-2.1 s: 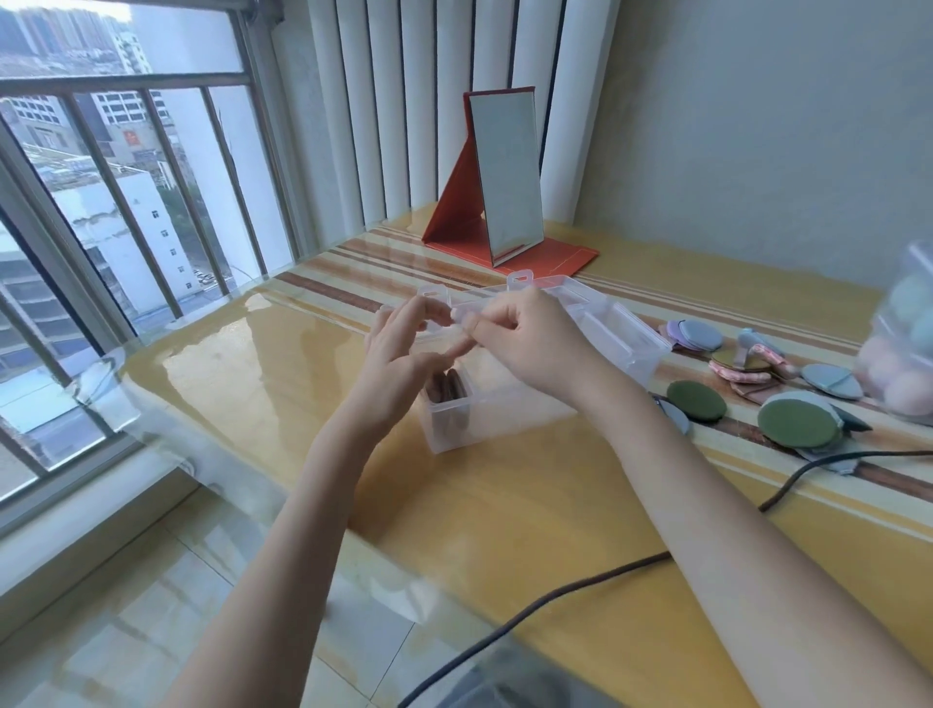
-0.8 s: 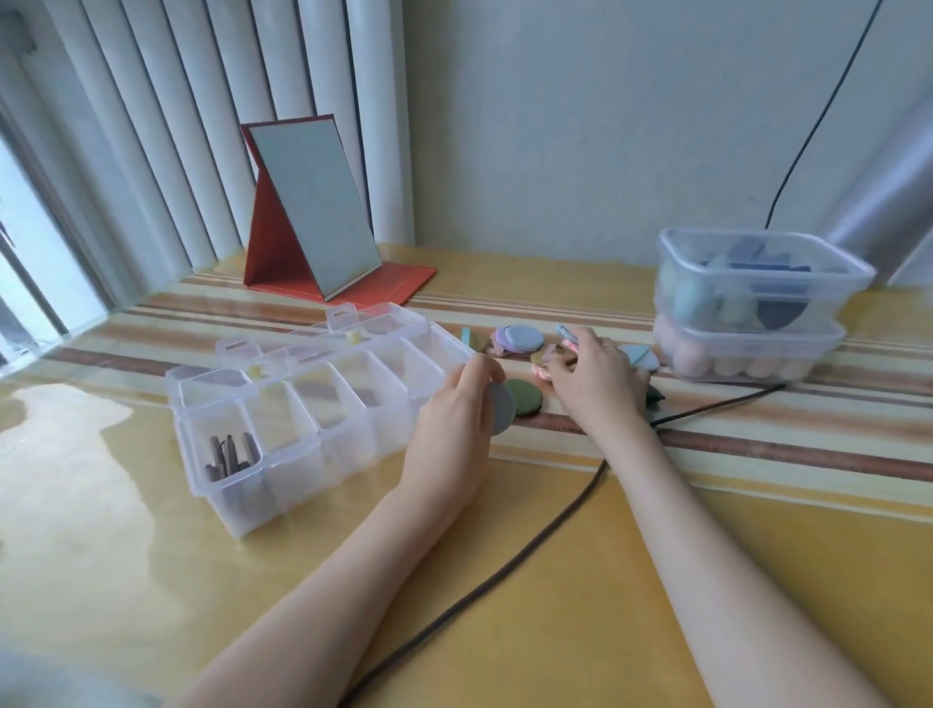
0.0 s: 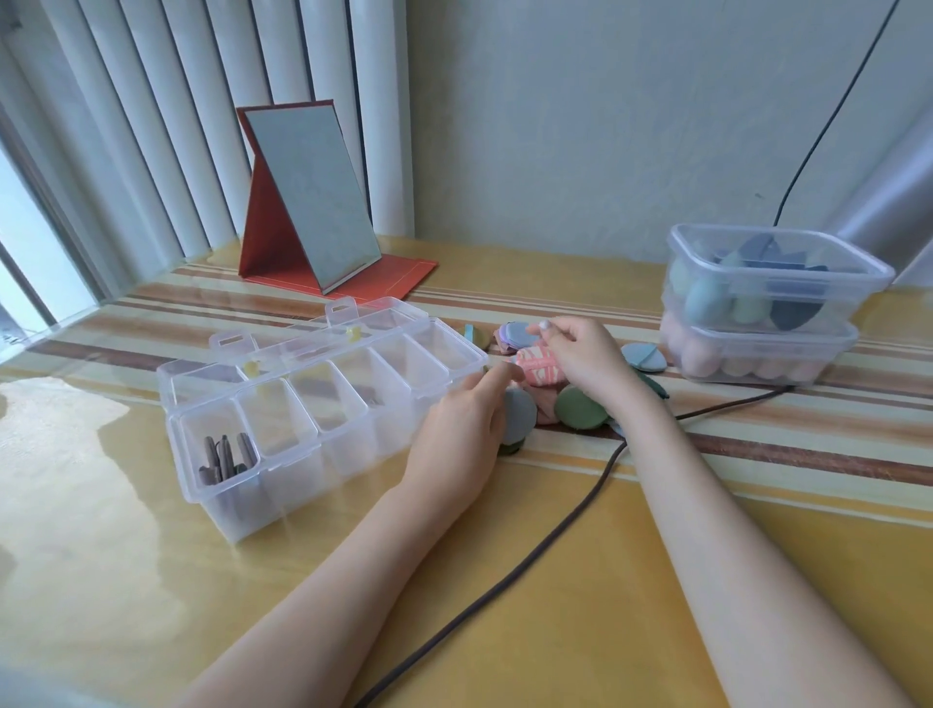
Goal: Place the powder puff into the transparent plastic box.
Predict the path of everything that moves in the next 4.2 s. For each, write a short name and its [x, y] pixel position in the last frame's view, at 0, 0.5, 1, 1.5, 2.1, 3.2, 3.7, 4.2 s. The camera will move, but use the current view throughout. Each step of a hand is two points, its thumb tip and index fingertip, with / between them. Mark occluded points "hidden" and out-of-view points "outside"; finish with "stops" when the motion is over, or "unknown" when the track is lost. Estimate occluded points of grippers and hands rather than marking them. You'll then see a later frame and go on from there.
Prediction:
round gray-blue puff: [516, 415] [521, 445] hidden hidden [504, 341] [430, 324] [448, 329] [441, 314]
round green puff: [580, 407] [580, 407] [586, 397] [545, 368] [523, 445] stops
lavender puff: [504, 337] [504, 337] [504, 337] hidden hidden [546, 339] stops
blue puff with navy ribbon: [522, 334] [522, 334] [522, 334] [522, 334] [522, 334] [576, 330] [582, 349] [582, 349]
bunch of light blue teardrop puffs: [622, 407] [622, 407] [625, 413] [594, 327] [565, 410] stops
pink patterned puff: [541, 365] [550, 369] [550, 369] [550, 369] [550, 369] [550, 369] [501, 371] [520, 368]
left hand: [487, 400]/[523, 372] [511, 398]/[512, 403] [580, 416]/[578, 399] [519, 360]/[510, 362] [488, 304]/[488, 307] [429, 303]/[433, 310] [432, 286]/[435, 298] [424, 282]/[442, 287]
right hand: [545, 322]/[528, 335] [582, 394]/[561, 377] [588, 423]/[608, 401] [583, 338]/[591, 304] [626, 326]/[595, 309] [570, 323]/[562, 323] [480, 403]/[469, 362] [549, 324]/[537, 324]

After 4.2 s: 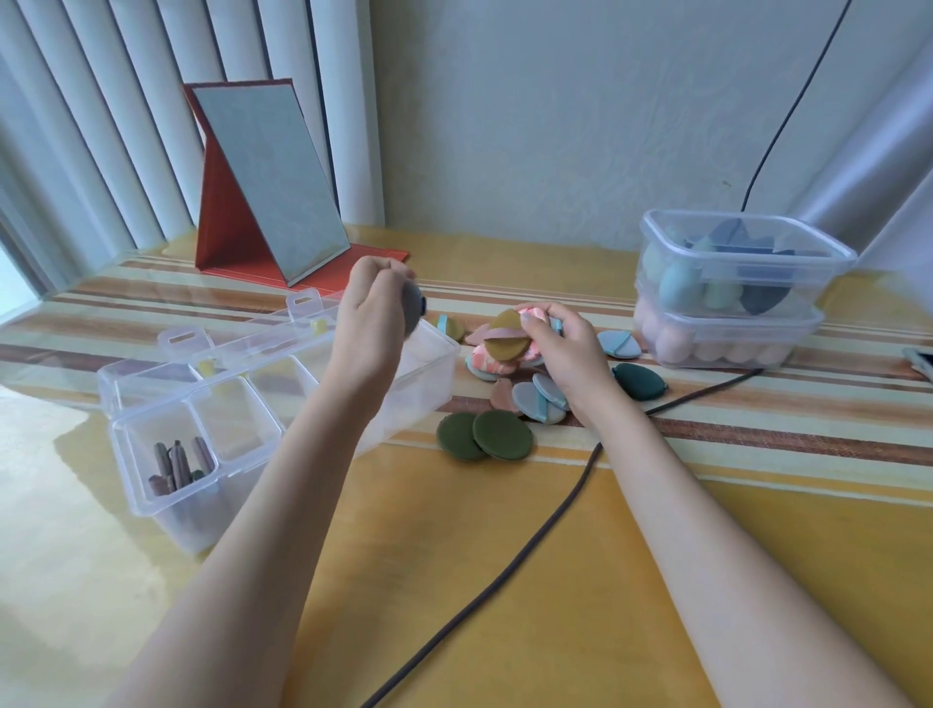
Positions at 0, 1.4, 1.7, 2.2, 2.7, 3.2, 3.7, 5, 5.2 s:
round gray-blue puff: [413, 304] [390, 298] [391, 297] [394, 299] [384, 295] [413, 330] [418, 332] [223, 332] [258, 349]
lavender puff: [520, 322] [520, 322] [520, 322] [520, 322] [520, 322] [520, 322] [490, 327] [247, 429] [249, 431]
blue puff with navy ribbon: [558, 337] [558, 337] [558, 337] [558, 337] [559, 323] [559, 309] [407, 291] [196, 350] [237, 372]
pink patterned puff: [496, 359] [476, 380] stops
mustard puff with pink ribbon: [504, 336] [511, 364] hidden hidden hidden hidden hidden hidden hidden
pink puff with pink ribbon: [534, 318] [525, 354] [511, 365] hidden hidden hidden hidden hidden hidden
left hand: [393, 271]/[412, 276] [415, 304]/[426, 290] [416, 305]/[429, 291] [418, 307]/[431, 290] [405, 296]/[422, 281] [412, 272]/[432, 276] [409, 308]/[421, 270] [194, 335]/[193, 296] [222, 352]/[239, 299]
right hand: [524, 313]/[512, 313] [566, 319]/[537, 312] [539, 346]/[509, 335] [461, 359]/[467, 358] [548, 307]/[542, 289] [553, 291]/[560, 275] [493, 317]/[493, 297] [241, 411]/[270, 425] [256, 433]/[287, 464]

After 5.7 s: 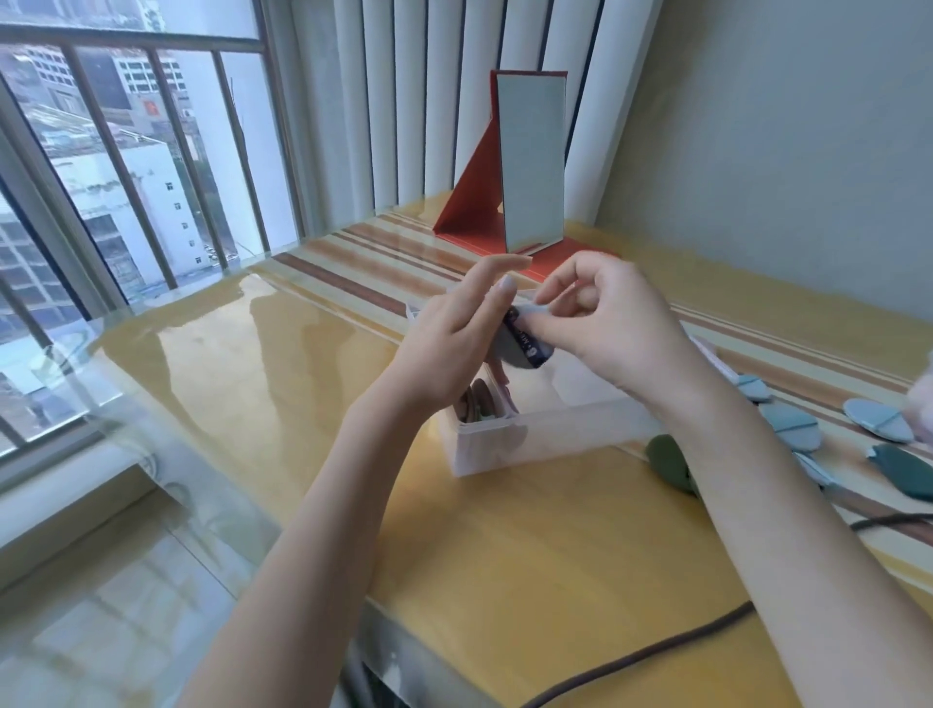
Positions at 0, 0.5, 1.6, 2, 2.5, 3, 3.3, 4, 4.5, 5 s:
blue puff with navy ribbon: [523, 337] [515, 400] hidden hidden [510, 393] stops
bunch of light blue teardrop puffs: [792, 434] [792, 434] [792, 434] [792, 434] [798, 438] [803, 442] [806, 444] [786, 454] [803, 424] [794, 401]
left hand: [512, 274]/[536, 267] [511, 270]/[530, 285] [513, 272]/[535, 257] [532, 310]/[533, 347] [845, 499]/[811, 467] [796, 467]/[839, 404] [802, 449]/[774, 432] [795, 467]/[784, 447] [820, 424]/[802, 430] [823, 386]/[832, 390]
right hand: [513, 315]/[540, 308] [518, 386]/[507, 387] [500, 383]/[527, 395] [513, 371]/[521, 393] [731, 398]/[738, 340] [800, 367]/[782, 369] [793, 369]/[777, 368] [751, 420]/[734, 377] [815, 358]/[811, 343] [817, 366]/[776, 378]

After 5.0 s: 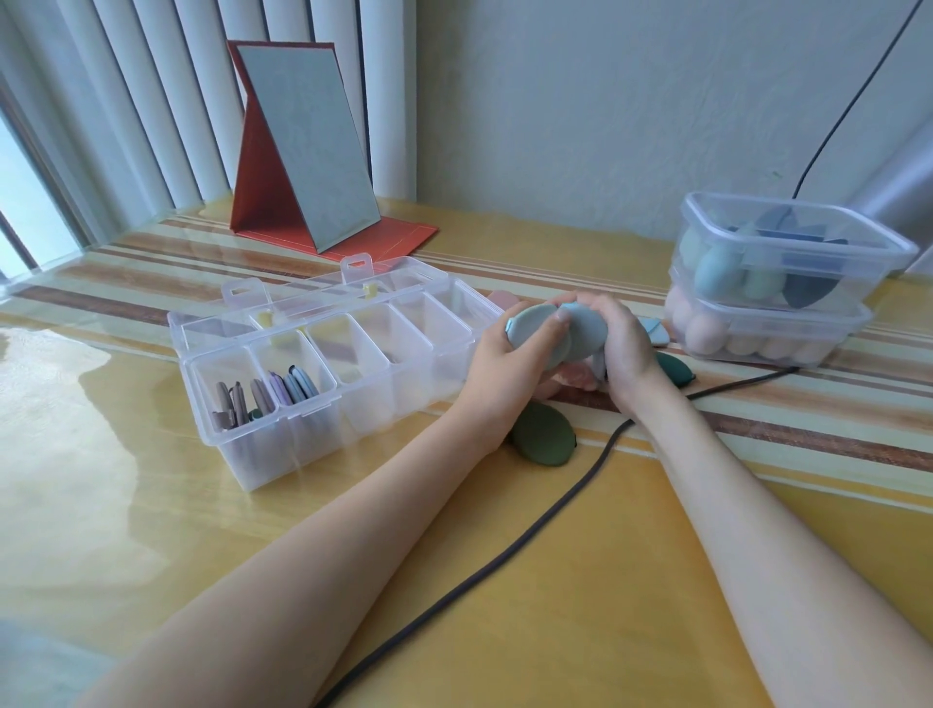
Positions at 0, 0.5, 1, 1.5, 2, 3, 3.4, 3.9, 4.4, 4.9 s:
light blue teardrop puff: [655, 331] [655, 331] [655, 331] [642, 323] [629, 314] hidden hidden hidden [346, 366] [346, 366]
bunch of light blue teardrop puffs: [558, 331] [575, 337] [547, 353] [552, 349] [573, 352] [285, 290] [285, 295] [256, 285] [271, 292] [304, 304]
left hand: [570, 313]/[574, 315] [561, 319]/[562, 321] [544, 303]/[569, 304] [556, 330]/[561, 314] [580, 339]/[593, 307] [287, 273]/[280, 245] [279, 267]/[272, 231] [246, 264]/[236, 236] [264, 270]/[252, 242] [300, 286]/[297, 240]
right hand: [574, 297]/[546, 315] [616, 313]/[597, 268] [541, 266]/[487, 282] [626, 324]/[614, 292] [655, 314]/[635, 295] [325, 314]/[319, 332] [312, 289]/[323, 317] [346, 261]/[380, 285] [334, 334]/[363, 352] [331, 287]/[334, 283]

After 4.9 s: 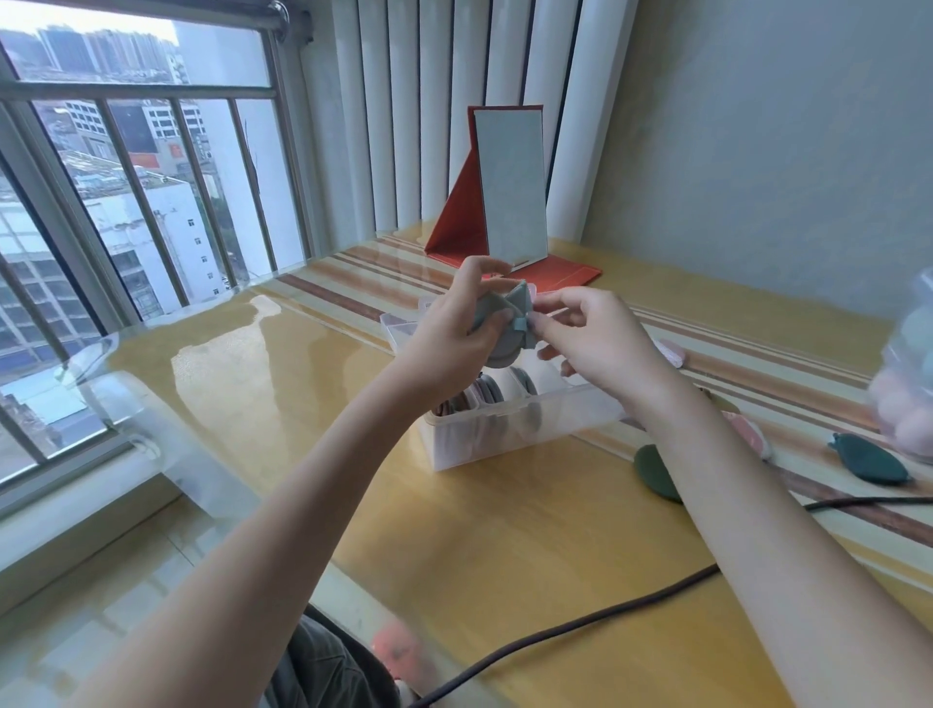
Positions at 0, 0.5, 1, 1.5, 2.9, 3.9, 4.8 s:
bunch of light blue teardrop puffs: [504, 321] [486, 325] [496, 337] [499, 337] [522, 385] stops
left hand: [505, 305]/[510, 268] [470, 299]/[491, 260] [473, 305]/[497, 276] [489, 301]/[503, 272] [494, 350]/[536, 345] [511, 359]/[535, 374] [479, 335]/[513, 359]
right hand: [525, 310]/[527, 307] [555, 291]/[568, 284] [531, 360]/[536, 367] [518, 334]/[526, 364] [568, 292]/[602, 308] [540, 355]/[532, 341] [524, 349]/[527, 392]

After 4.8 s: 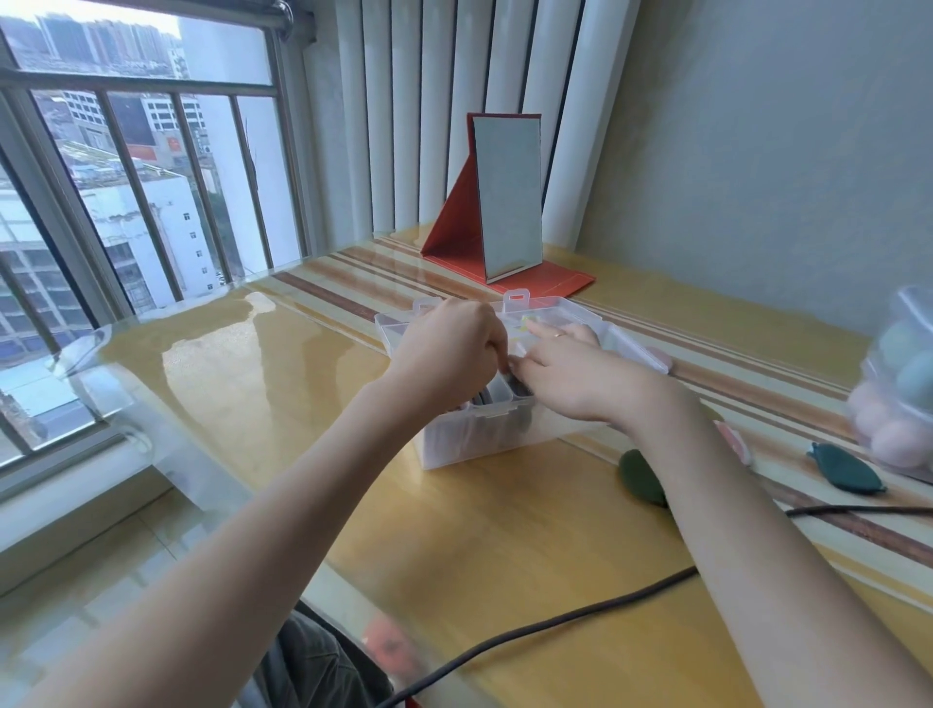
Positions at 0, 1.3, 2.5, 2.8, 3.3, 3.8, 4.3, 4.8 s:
light blue puff with teal ribbon: hidden hidden [508, 322] [522, 330] [519, 339] [516, 341] [509, 344] [508, 335]
left hand: [471, 337]/[503, 362] [473, 334]/[498, 358] [508, 290]/[506, 253] [488, 314]/[493, 316] [504, 346]/[493, 382] [509, 361]/[495, 391] [512, 363]/[497, 392] [509, 364]/[491, 386]
right hand: [515, 353]/[516, 394] [513, 355]/[515, 385] [512, 304]/[530, 300] [527, 318]/[545, 319] [518, 334]/[538, 330] [511, 325]/[534, 336] [507, 327]/[525, 344] [496, 325]/[511, 324]

